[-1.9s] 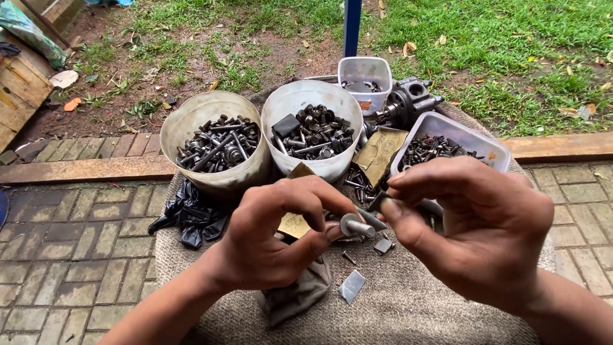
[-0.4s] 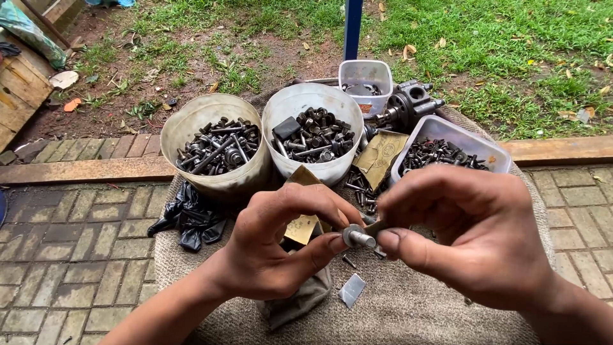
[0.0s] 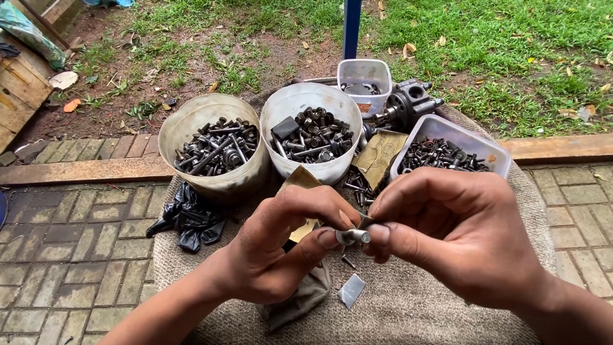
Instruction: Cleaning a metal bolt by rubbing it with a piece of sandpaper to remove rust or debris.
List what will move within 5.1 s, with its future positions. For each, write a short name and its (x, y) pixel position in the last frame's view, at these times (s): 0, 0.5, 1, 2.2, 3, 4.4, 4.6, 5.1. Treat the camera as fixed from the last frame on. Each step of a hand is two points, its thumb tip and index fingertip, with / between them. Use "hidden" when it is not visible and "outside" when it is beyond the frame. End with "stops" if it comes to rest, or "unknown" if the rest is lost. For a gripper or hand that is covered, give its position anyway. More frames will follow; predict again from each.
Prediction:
metal bolt with washer: (353, 236) (359, 236) (357, 236) (363, 239) (362, 230) (367, 233) (366, 236) (364, 230)
large sandpaper sheet, tan and grey: (303, 211) (294, 190) (292, 190) (297, 189) (297, 184) (303, 210) (304, 222) (298, 221)
left hand: (329, 238)/(341, 222) (326, 243)/(338, 236) (326, 243)/(331, 240) (328, 243)/(333, 240) (329, 233)/(328, 232) (341, 233)/(325, 231) (344, 239)/(319, 229) (351, 236)/(326, 212)
right hand: (369, 239)/(373, 221) (374, 242)/(381, 228) (372, 251)/(384, 233) (369, 245)/(381, 239) (372, 226)/(399, 228) (378, 237)/(378, 232) (377, 234)/(381, 229) (374, 237)/(383, 226)

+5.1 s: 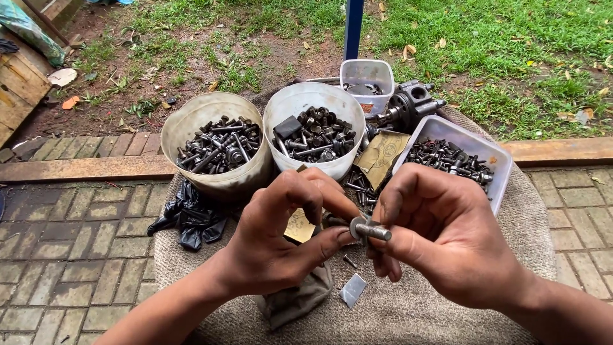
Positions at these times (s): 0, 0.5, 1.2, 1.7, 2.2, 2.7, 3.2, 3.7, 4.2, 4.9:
metal bolt with washer: (367, 230) (366, 229) (357, 228) (366, 235) (367, 232) (362, 220) (356, 205) (349, 198) (352, 197) (359, 208)
small folded sandpaper piece: (370, 222) (377, 219) (382, 217) (370, 224) (377, 230) (368, 204) (377, 188) (377, 176) (373, 189) (365, 196)
large sandpaper sheet, tan and grey: (301, 220) (302, 222) (301, 229) (306, 215) (305, 220) (306, 225) (321, 220) (329, 218) (335, 216) (324, 218)
left hand: (353, 236)/(329, 211) (352, 240)/(333, 223) (348, 233)/(345, 222) (357, 235)/(359, 227) (359, 230)/(367, 222) (357, 228)/(358, 214) (345, 214)/(348, 198) (336, 206)/(346, 192) (344, 204)/(349, 189) (351, 214)/(355, 199)
right hand: (377, 237)/(385, 226) (378, 228)/(394, 215) (381, 232)/(379, 203) (364, 239)/(373, 230) (366, 234)/(379, 229) (366, 220)/(366, 200) (373, 203)/(380, 185) (377, 191)/(387, 174) (381, 189)/(367, 179) (366, 213)/(363, 189)

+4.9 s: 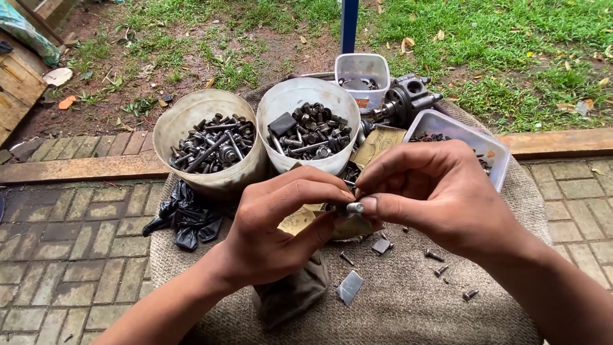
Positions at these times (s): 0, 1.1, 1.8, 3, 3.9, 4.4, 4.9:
metal bolt with washer: (351, 208) (338, 205) (344, 226) (347, 211) (352, 219) (354, 228) (312, 188)
small folded sandpaper piece: (359, 195) (350, 210) hidden hidden (353, 208) (352, 217) (359, 203)
large sandpaper sheet, tan and grey: (316, 218) (302, 216) (298, 213) (297, 223) (292, 218) (295, 195) (330, 224)
left hand: (344, 214)/(347, 199) (336, 215)/(333, 198) (341, 224)/(334, 216) (342, 219)/(342, 205) (346, 229)/(345, 218) (345, 237)/(341, 229) (326, 211)/(327, 184)
right hand: (360, 212)/(356, 188) (353, 220)/(351, 208) (355, 232)/(348, 220) (363, 228)/(358, 212) (362, 241)/(361, 221) (360, 260)/(363, 235) (361, 213)/(360, 204)

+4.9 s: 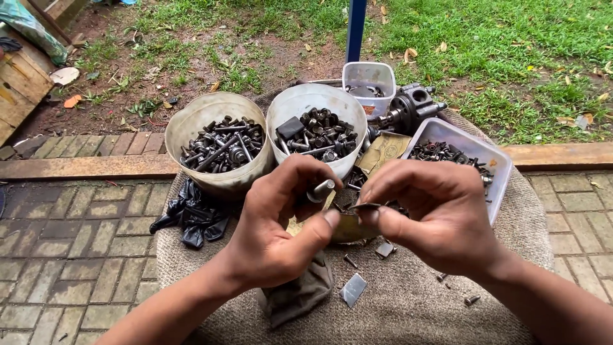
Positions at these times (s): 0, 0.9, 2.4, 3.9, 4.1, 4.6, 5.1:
metal bolt with washer: (321, 190) (322, 216) (356, 214) stops
large sandpaper sheet, tan and grey: (337, 225) (303, 228) (330, 230) (354, 231) (353, 230) (350, 231) (357, 233)
left hand: (334, 212)/(335, 186) (350, 222)/(343, 218) (353, 216)/(356, 193) (351, 218)/(358, 201) (349, 217)/(356, 199) (345, 215)/(351, 198) (344, 221)/(344, 215)
right hand: (367, 215)/(366, 207) (370, 211)/(354, 212) (366, 221)/(365, 211) (368, 212)/(381, 203) (369, 211)/(378, 204) (361, 213)/(374, 207) (365, 207)/(379, 203)

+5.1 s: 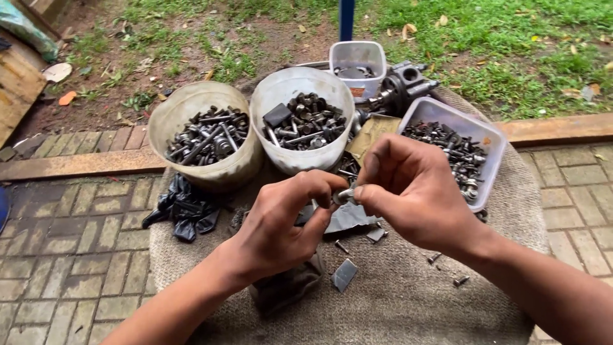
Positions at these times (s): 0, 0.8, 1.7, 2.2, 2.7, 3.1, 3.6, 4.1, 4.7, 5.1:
metal bolt with washer: (344, 196) (349, 195) (349, 198) (344, 198) (346, 202) stops
small folded sandpaper piece: hidden hidden (362, 202) (363, 196) (355, 209) stops
large sandpaper sheet, tan and grey: (343, 218) (344, 216) (343, 213) (341, 212) (338, 212) (338, 218) (336, 217) (335, 205) (340, 213) (340, 213)
left hand: (330, 206)/(328, 200) (339, 208)/(316, 203) (341, 202)/(301, 213) (335, 206)/(301, 213) (337, 210)/(312, 217) (337, 214)/(319, 220) (332, 217)/(325, 219) (333, 215)/(321, 219) (340, 211)/(318, 215) (341, 210)/(316, 217)
right hand: (351, 191)/(364, 187) (352, 201)/(364, 193) (355, 196)/(381, 186) (359, 197)/(379, 187) (352, 207)/(354, 200) (351, 208)/(359, 202) (356, 207)/(371, 200) (351, 209)/(376, 203) (353, 204)/(385, 197) (352, 206)/(387, 199)

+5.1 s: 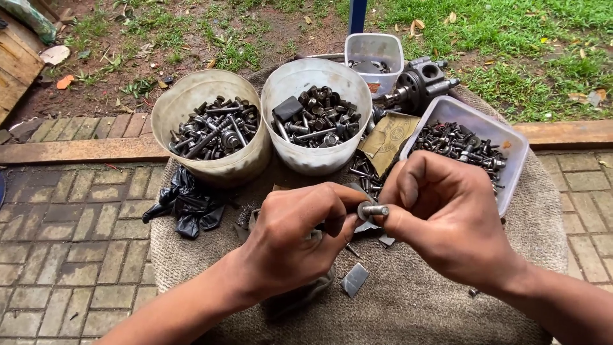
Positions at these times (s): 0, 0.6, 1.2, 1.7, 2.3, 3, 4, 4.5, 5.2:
metal bolt with washer: (372, 210) (364, 199) (372, 209) (376, 215) (349, 188) (358, 215) (376, 225) stops
small folded sandpaper piece: (376, 220) (360, 228) (378, 217) (375, 210) (372, 203) (374, 240) (384, 221) (382, 231) (384, 234)
large sandpaper sheet, tan and grey: (360, 220) (342, 223) (348, 223) (347, 225) (343, 216) (342, 212) (341, 203) (342, 204) (347, 201)
left hand: (361, 217)/(334, 224) (354, 210)/(324, 221) (358, 210)/(370, 196) (360, 211)/(369, 201) (340, 198)/(346, 184) (343, 216)/(353, 200) (359, 230)/(358, 213) (354, 229)/(349, 221) (359, 233)/(340, 232)
right hand: (371, 213)/(411, 207) (364, 228)/(405, 224) (378, 218)/(377, 210) (370, 228)/(384, 223) (370, 213)/(375, 199) (387, 254)/(387, 241) (375, 221)/(386, 218) (372, 224)/(392, 220) (380, 221)/(406, 214)

